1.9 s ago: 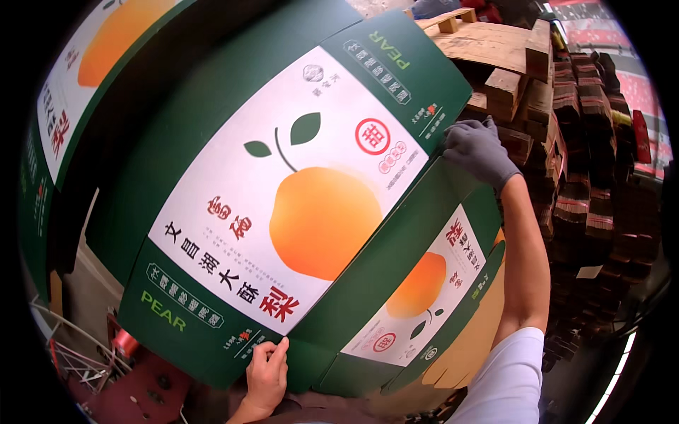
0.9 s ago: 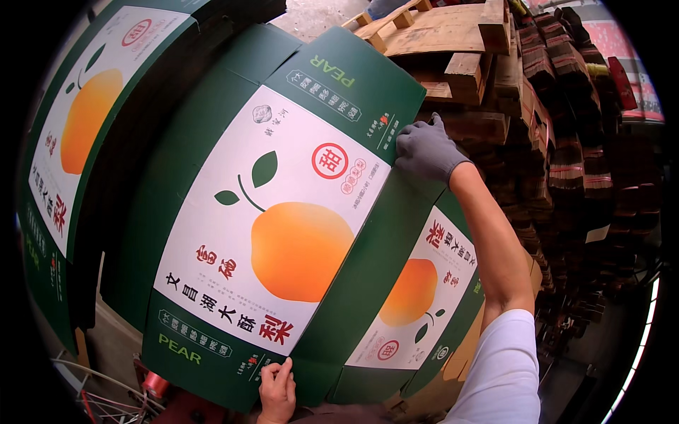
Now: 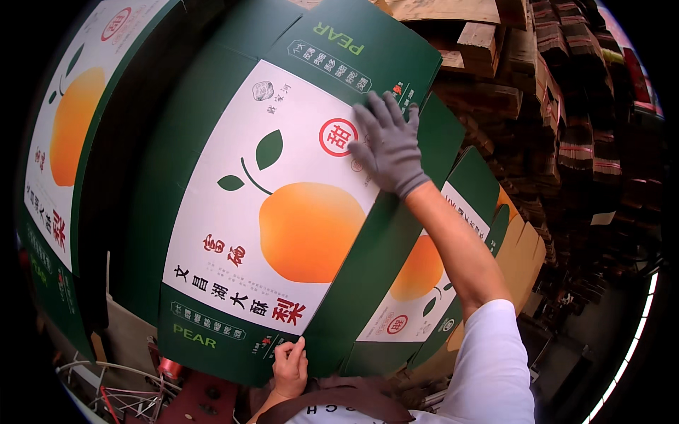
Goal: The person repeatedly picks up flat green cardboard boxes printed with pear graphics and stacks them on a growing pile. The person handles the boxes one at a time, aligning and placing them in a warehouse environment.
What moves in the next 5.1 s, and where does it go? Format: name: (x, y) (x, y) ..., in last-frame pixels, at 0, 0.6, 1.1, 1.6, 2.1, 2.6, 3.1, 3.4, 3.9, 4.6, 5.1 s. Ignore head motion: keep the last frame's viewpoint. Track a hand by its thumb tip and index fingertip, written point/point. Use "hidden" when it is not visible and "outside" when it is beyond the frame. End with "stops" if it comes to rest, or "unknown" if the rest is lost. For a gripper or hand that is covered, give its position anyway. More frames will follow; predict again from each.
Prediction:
green box sheet with PEAR lettering: (72, 125) (72, 125) (72, 125) (72, 125) (72, 125) (75, 102) (50, 158) (74, 280) (311, 262) (277, 208) (277, 208)
left hand: (303, 354)/(303, 339) (304, 342)/(305, 328) (287, 346)/(284, 334) (107, 306)/(78, 289) (90, 308)/(76, 292) (77, 302)/(68, 284) (104, 345)/(94, 331) (189, 406)/(184, 404) (276, 386)/(284, 377) (269, 343)/(260, 322) (329, 324)/(342, 292)
right hand: (353, 145)/(361, 109) (318, 201)/(333, 162) (265, 290)/(271, 254) (272, 288)/(280, 251) (362, 209)/(385, 185) (356, 201)/(376, 175) (333, 262)/(346, 235) (222, 243)/(220, 229) (373, 280)/(372, 264) (399, 308)/(405, 289) (472, 335)/(471, 336)

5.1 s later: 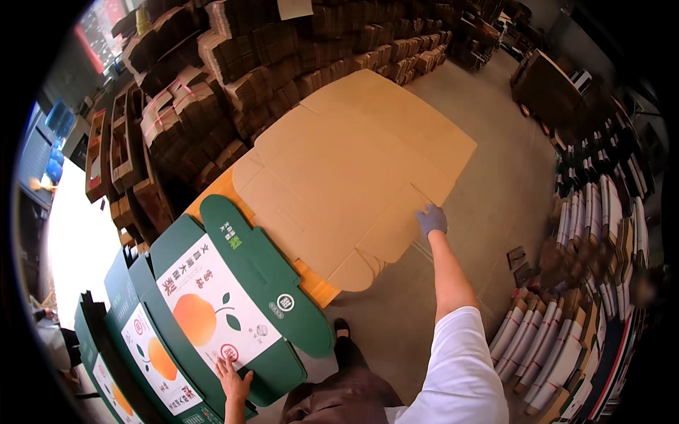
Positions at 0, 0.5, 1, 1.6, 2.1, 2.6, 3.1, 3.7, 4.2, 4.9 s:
green pear box sheet with rounded flaps: (352, 170) (355, 172) (352, 170) (353, 148) (152, 272) hidden hidden hidden (188, 367) (200, 300)
green pear box sheet with rounded flaps: hidden hidden hidden hidden (123, 360) (123, 395) (126, 391) (139, 390) (130, 398) (185, 142)
right hand: (419, 213)/(426, 210) (419, 212)/(426, 212) (420, 202)/(419, 207) (414, 207)/(418, 213) (227, 375)/(232, 376) (225, 386)/(233, 384) (227, 385)/(233, 381) (251, 393)/(243, 382) (220, 410)/(194, 405) (471, 175)/(471, 140)

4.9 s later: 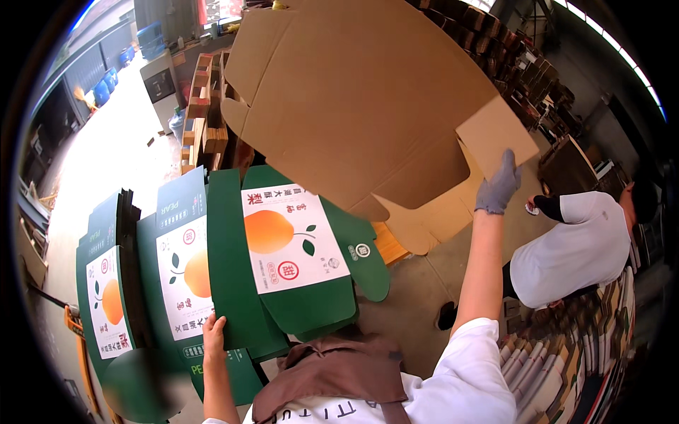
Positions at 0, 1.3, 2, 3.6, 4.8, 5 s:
green pear box sheet with rounded flaps: (271, 233) (257, 248) (251, 272) (260, 232) (268, 247) (266, 248)
green pear box sheet with rounded flaps: (361, 106) (398, 185) (279, 282) stops
left hand: (224, 319)/(227, 311) (229, 352)/(231, 346) (267, 371)/(269, 366) (267, 339)/(256, 334) (259, 334)/(246, 321) (259, 334)/(245, 320)
right hand: (508, 151)/(507, 145) (383, 216)/(383, 204) (213, 274)/(203, 262) (231, 135)/(232, 131) (238, 160)/(244, 156) (237, 161)/(243, 159)

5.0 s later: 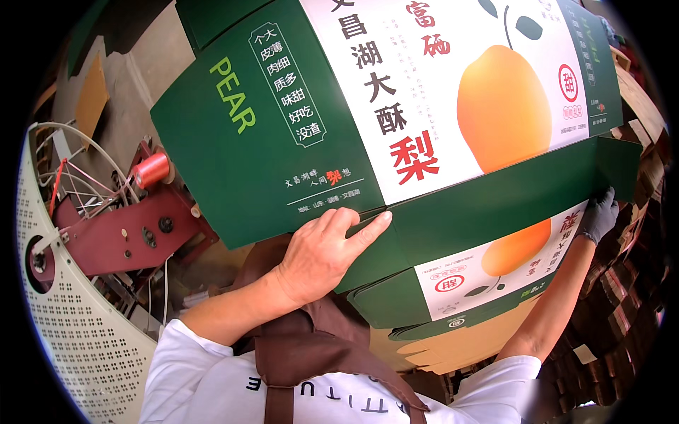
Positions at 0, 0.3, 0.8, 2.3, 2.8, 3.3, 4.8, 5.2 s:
green pear box sheet with rounded flaps: (507, 248) (508, 249) (506, 251) (489, 236) (509, 239) stops
right hand: (611, 189)/(606, 188) (610, 190)/(606, 190) (603, 191)/(605, 193) (591, 190)/(585, 198) (590, 187)/(584, 196) (539, 127)/(566, 112) (369, 140)/(416, 103) (378, 133)/(421, 102)

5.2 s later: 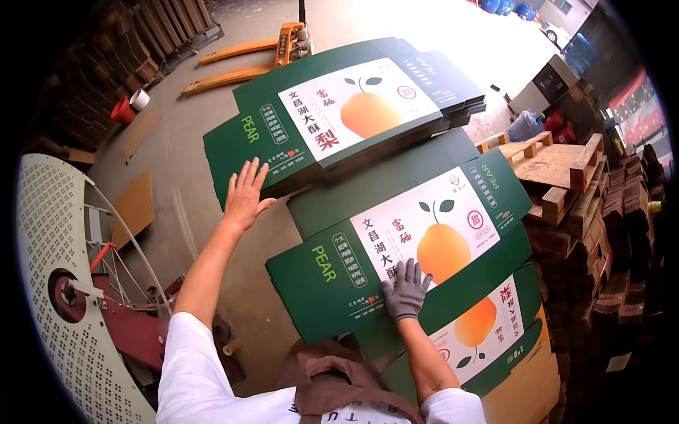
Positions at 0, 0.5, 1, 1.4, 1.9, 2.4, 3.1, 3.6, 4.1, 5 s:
green pear box sheet with rounded flaps: (527, 387) (527, 387) (527, 387) (527, 387) (527, 387) outside (592, 417) (517, 346) (487, 323) (469, 321)
green box sheet with PEAR lettering: (355, 106) (372, 126) (421, 249) (420, 230) (427, 250) stops
left hand: (275, 201)/(269, 169) (294, 238)/(299, 219) (331, 364)/(335, 353) (336, 335)/(346, 326) (361, 332)/(377, 317) (390, 335)/(409, 317) (436, 343)/(434, 335) (400, 328)/(397, 327) (387, 357)/(385, 348) (386, 334)/(398, 320)
right hand: (386, 283)/(404, 264) (403, 268)/(418, 256) (439, 292)/(440, 284) (441, 269)/(440, 268) (454, 408)/(453, 408) outside outside (410, 381)/(418, 370) (500, 243)/(498, 230) (528, 234)/(529, 233)

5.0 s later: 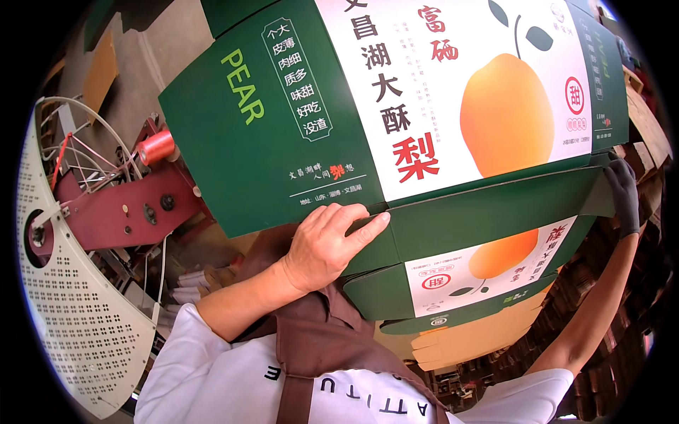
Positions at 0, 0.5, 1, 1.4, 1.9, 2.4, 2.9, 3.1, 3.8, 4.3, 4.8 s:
green pear box sheet with rounded flaps: (496, 252) (497, 253) (497, 254) (499, 255) (498, 255) (505, 241) (510, 239) (511, 240) (512, 241) (479, 237) (515, 241)
left hand: (358, 233)/(385, 217) (360, 231)/(386, 213) (360, 229)/(386, 213) (360, 228)/(384, 212) (358, 226)/(385, 208) (346, 225)/(369, 209) (344, 221)/(364, 206) stops
right hand: (611, 170)/(611, 170) (608, 168)/(606, 166) (610, 171)/(610, 167) (616, 175)/(616, 174) (615, 174)/(615, 168) (595, 166)/(597, 168) (591, 159)/(593, 160) (589, 157)/(592, 158) (587, 156)/(589, 153) (589, 156)/(592, 155) (591, 158)/(593, 160)

